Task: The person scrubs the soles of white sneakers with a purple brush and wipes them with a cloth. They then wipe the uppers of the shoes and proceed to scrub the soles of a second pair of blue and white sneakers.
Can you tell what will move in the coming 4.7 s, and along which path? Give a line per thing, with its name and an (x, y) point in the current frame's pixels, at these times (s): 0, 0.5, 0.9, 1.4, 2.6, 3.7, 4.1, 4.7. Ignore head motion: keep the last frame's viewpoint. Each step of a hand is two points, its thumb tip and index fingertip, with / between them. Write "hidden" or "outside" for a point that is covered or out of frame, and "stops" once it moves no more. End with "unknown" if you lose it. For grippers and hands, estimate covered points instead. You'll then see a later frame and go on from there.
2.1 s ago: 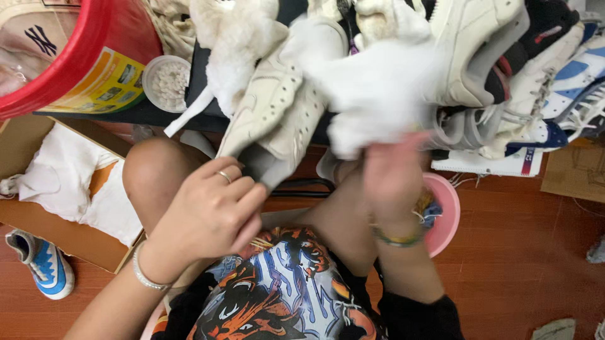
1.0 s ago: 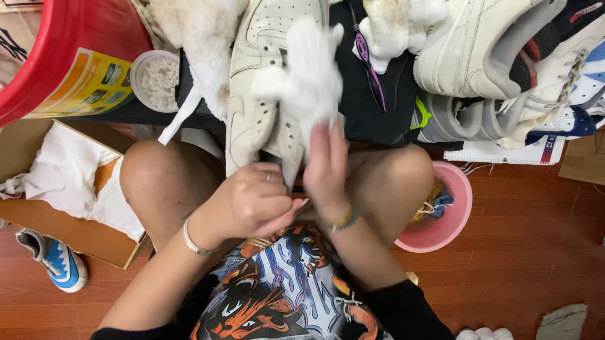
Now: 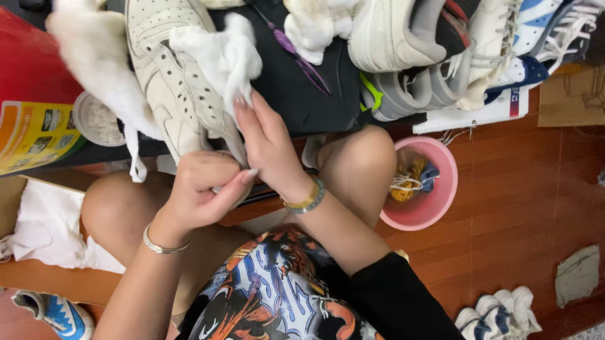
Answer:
white leather sneaker: (178, 83) (163, 78) (176, 74) (199, 97) (199, 155) (172, 122) (187, 115) (138, 88)
white wiping cloth: (225, 59) (260, 158) (258, 132) (299, 160) (170, 57) (193, 141) (194, 233) (370, 102)
left hand: (250, 172)/(223, 192) (236, 140)/(221, 169) (246, 139)/(230, 170) (113, 122)/(131, 153) (166, 125)/(162, 141) (158, 171)/(184, 150) (154, 190)/(184, 166) (179, 146)/(150, 159)
right hand: (244, 110)/(231, 95) (264, 214)/(255, 209) (265, 182)/(257, 171) (293, 201)/(287, 186) (183, 117)/(202, 73) (222, 174)/(217, 135) (229, 255)/(203, 248) (386, 81)/(409, 18)

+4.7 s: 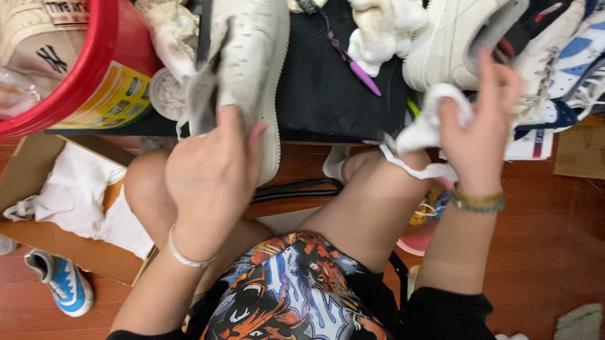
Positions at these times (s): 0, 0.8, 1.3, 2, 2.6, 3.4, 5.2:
white leather sneaker: (244, 76) (265, 86) (247, 81) (235, 143) (256, 118) (251, 91) outside
white leather sneaker: (454, 45) (354, 104) (322, 94) (347, 124) (367, 119) (321, 90) outside
white wiping cloth: (430, 125) (350, 225) (334, 209) (362, 231) (394, 235) (347, 209) hidden
left hand: (264, 134)/(237, 140) (259, 199)/(266, 187) (298, 196)/(321, 162) (179, 212)/(163, 157) (219, 198)/(202, 150) (317, 203)/(329, 176) outside
right hand: (448, 108)/(486, 57) (357, 203)/(373, 186) (323, 207)/(339, 183) (362, 204)/(358, 190) (357, 213)/(388, 191) (332, 211)/(338, 192) unknown

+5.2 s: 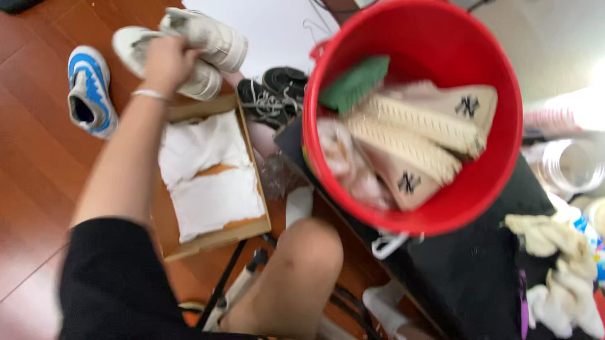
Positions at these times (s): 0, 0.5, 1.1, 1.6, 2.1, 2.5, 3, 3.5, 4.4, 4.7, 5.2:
white leather sneaker: (151, 59) (221, 54) hidden hidden hidden hidden hidden hidden hidden hidden hidden
white leather sneaker: (208, 38) (270, 28) hidden hidden hidden hidden hidden hidden hidden hidden hidden
white wiping cloth: hidden hidden outside (461, 315) (459, 284) (446, 280) (403, 240) (409, 235) (420, 253) (412, 246) (406, 254)
black and red sneaker: outside outside outside outside outside outside outside outside outside outside (588, 318)
left hand: (207, 47)/(191, 48) (255, 33)/(235, 28) (455, 330)/(505, 256) (452, 325)/(453, 317) (457, 293)/(452, 280) (442, 288)/(441, 277) (397, 246)/(404, 230) (402, 239)/(414, 219) (414, 260)/(415, 250) (406, 252)/(405, 243) (404, 260)/(400, 248)

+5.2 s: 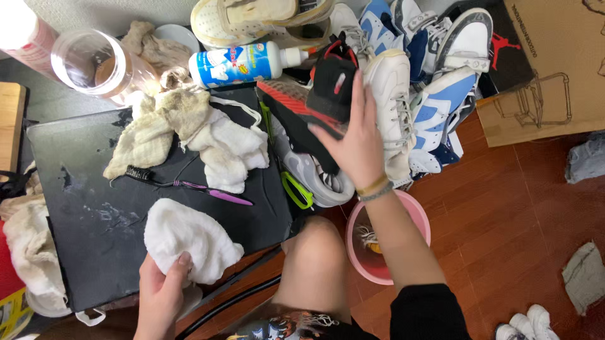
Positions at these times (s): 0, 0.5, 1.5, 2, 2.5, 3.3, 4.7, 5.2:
white wiping cloth: (191, 241) (173, 239) (166, 242) (160, 243) (184, 248) (180, 158) hidden hidden
black and red sneaker: (334, 83) (354, 46) (307, 85) stops
black and red sneaker: (302, 118) (348, 106) (357, 74) (364, 73) stops
left hand: (186, 252)/(187, 240) (168, 256)/(168, 241) (163, 258)/(157, 231) (158, 258)/(151, 229) (195, 266)/(185, 233) (168, 279)/(110, 260) outside outside
right hand: (313, 128)/(363, 74) (375, 99)/(443, 49) (334, 112)/(373, 63) (375, 137)/(418, 105) (296, 218)/(317, 163) (207, 174)/(193, 128) unknown

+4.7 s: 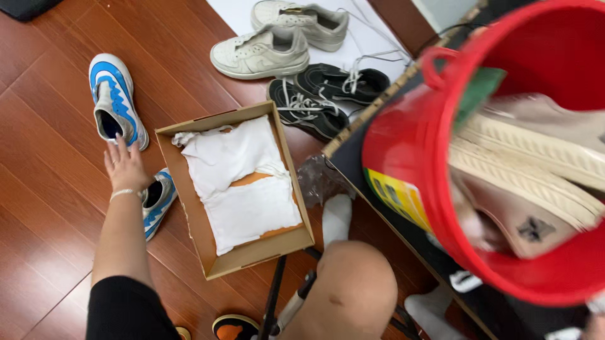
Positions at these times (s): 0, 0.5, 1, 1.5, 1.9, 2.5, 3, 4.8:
white wiping cloth: hidden hidden (585, 261) (604, 271) (578, 255) outside outside outside
blue and white turf shoe: (157, 203) (161, 182) (168, 224) (430, 321) outside (533, 256) (581, 276) (600, 313)
left hand: (151, 176)/(136, 139) (156, 163)/(164, 154) (75, 197)/(53, 150) (281, 323)/(297, 315) outside (463, 315)/(475, 307) (509, 332)/(495, 289) (197, 180)/(192, 168)

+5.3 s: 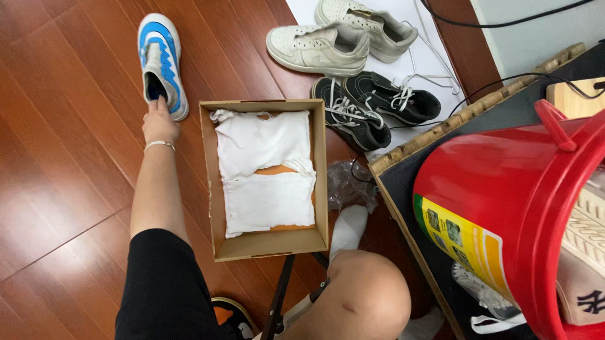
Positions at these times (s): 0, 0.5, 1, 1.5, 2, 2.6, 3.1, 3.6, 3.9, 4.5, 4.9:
blue and white turf shoe: (163, 66) (137, 108) (211, 297) (488, 303) (515, 324) outside outside outside outside outside outside
left hand: (176, 119)/(161, 93) (117, 106)/(111, 110) (113, 264)/(118, 279) (427, 334)/(449, 314) (429, 330)/(439, 324) outside outside outside outside outside outside

